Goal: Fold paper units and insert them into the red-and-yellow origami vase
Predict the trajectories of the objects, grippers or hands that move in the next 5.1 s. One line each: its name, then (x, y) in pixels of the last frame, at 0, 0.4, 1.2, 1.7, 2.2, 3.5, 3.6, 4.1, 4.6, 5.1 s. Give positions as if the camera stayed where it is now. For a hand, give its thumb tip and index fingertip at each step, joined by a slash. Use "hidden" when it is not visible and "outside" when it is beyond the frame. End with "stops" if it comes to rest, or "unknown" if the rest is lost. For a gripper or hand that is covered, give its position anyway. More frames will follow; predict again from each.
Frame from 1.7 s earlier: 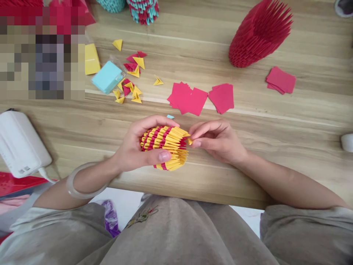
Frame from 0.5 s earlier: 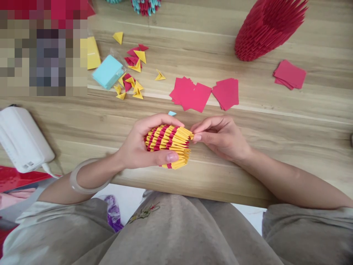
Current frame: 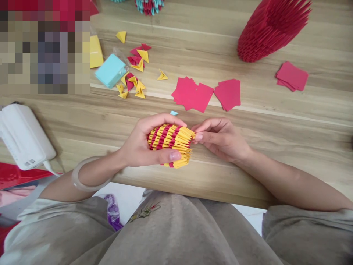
red-and-yellow origami vase: (170, 145) (171, 144) (180, 142) (179, 163) (172, 141) (171, 153) (168, 149) (164, 150) (173, 147) (173, 147)
yellow folded paper unit: (162, 76) (162, 76) (162, 76) (162, 76) (162, 76) (162, 76) (153, 75) (201, 144) (211, 155) (207, 158)
left hand: (183, 160)/(189, 131) (184, 158)/(188, 131) (184, 171)/(188, 121) (174, 206)/(182, 143) (185, 165)/(186, 129) (187, 175)/(181, 146) (186, 168)/(178, 146) (180, 169)/(174, 148) (187, 164)/(184, 147) (187, 167)/(183, 151)
right hand: (194, 138)/(198, 134) (193, 139)/(198, 135) (199, 137)/(199, 136) (207, 167)/(201, 181) (202, 155)/(194, 159) (181, 81)/(186, 97) (162, 78)/(166, 81) (197, 142)/(198, 135) (201, 162)/(207, 154) (202, 165)/(203, 157)

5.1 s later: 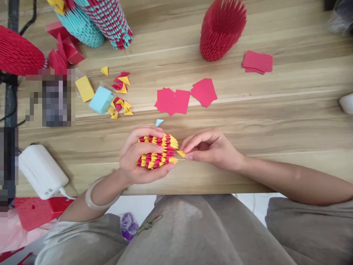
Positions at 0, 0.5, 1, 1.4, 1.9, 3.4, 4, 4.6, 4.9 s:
red-and-yellow origami vase: (158, 151) (160, 151) (155, 149) (161, 155) (163, 150) (162, 163) (160, 164) stops
yellow folded paper unit: (181, 153) (185, 156) (183, 145) (186, 142) (187, 141) (186, 155) (187, 156) stops
left hand: (175, 166)/(165, 152) (176, 164)/(168, 150) (161, 148)/(159, 136) (161, 143)/(169, 140) (151, 129)/(171, 133) (158, 141)/(177, 128) (162, 149)/(176, 145) (156, 135)/(177, 129) (158, 137)/(175, 134)
right hand: (186, 161)/(185, 153) (186, 156)/(187, 149) (187, 154)/(181, 152) (190, 145)/(186, 148) (191, 146)/(190, 143) (184, 159)/(187, 153) (183, 159)/(185, 152) stops

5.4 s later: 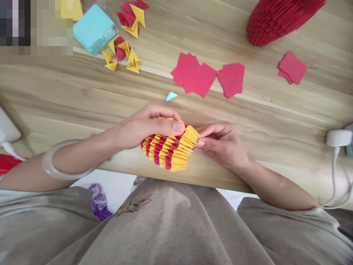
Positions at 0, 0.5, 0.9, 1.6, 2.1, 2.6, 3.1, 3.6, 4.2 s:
red-and-yellow origami vase: (169, 146) (170, 141) (171, 140) (184, 155) (181, 154) (170, 145) (171, 162) (159, 116) (169, 114)
yellow folded paper unit: (133, 68) (133, 68) (133, 68) (133, 68) (133, 68) (133, 68) (130, 68) (198, 109) (207, 103)
left hand: (187, 132)/(198, 139) (187, 131)/(194, 134) (185, 132)/(191, 129) (184, 183)/(211, 139) (184, 175)/(207, 152) (181, 172)/(190, 132) (177, 179)/(203, 160) (148, 99)/(173, 82) (162, 102)/(178, 88)
right hand: (196, 145)/(197, 141) (192, 141)/(197, 137) (195, 142)/(198, 139) (209, 148)/(209, 161) (206, 149)/(199, 150) (198, 134)/(190, 124) (135, 62)/(125, 65) (202, 115)/(195, 108) (208, 111)/(206, 110)

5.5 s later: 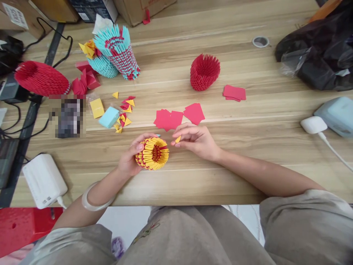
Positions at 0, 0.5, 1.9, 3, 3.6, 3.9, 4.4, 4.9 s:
red-and-yellow origami vase: (152, 153) (153, 150) (153, 157) (152, 157) (158, 155) (158, 162) (150, 193) (151, 152)
yellow folded paper unit: (178, 139) (179, 137) (171, 153) (170, 151) (173, 148) hidden hidden hidden
left hand: (145, 145)/(156, 138) (144, 145)/(157, 136) (157, 164)/(162, 143) (156, 164)/(161, 143) (167, 166)/(163, 143) (169, 176)/(163, 149) (165, 206)/(143, 202) (140, 159)/(141, 137)
right hand: (176, 149)/(173, 138) (176, 143)/(174, 136) (172, 154)/(174, 150) (171, 152)/(175, 148) (169, 150)/(176, 148) (172, 152)/(172, 154) (162, 183)/(159, 192) (154, 177)/(149, 132)

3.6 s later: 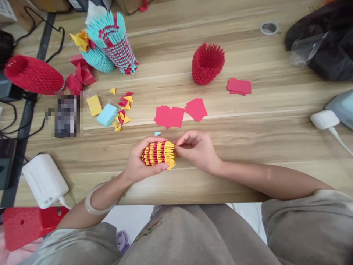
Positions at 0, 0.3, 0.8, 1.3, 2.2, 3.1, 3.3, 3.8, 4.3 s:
red-and-yellow origami vase: (159, 155) (160, 162) (151, 196) (152, 153) (164, 158) (183, 152) (183, 151) (187, 148) (176, 153)
left hand: (168, 165)/(165, 142) (171, 176)/(165, 148) (168, 207)/(145, 206) (140, 161)/(141, 136) (160, 133)/(168, 134) (169, 133)/(191, 125) (171, 130)/(193, 127) (208, 182)/(193, 125) (183, 150)/(182, 132)
right hand: (171, 149)/(178, 147) (174, 152)/(174, 153) (164, 186)/(161, 195) (155, 178)/(148, 131) (173, 177)/(159, 140) (183, 125)/(175, 131) (184, 125)/(175, 131) (185, 126)/(171, 136) (182, 153)/(181, 147)

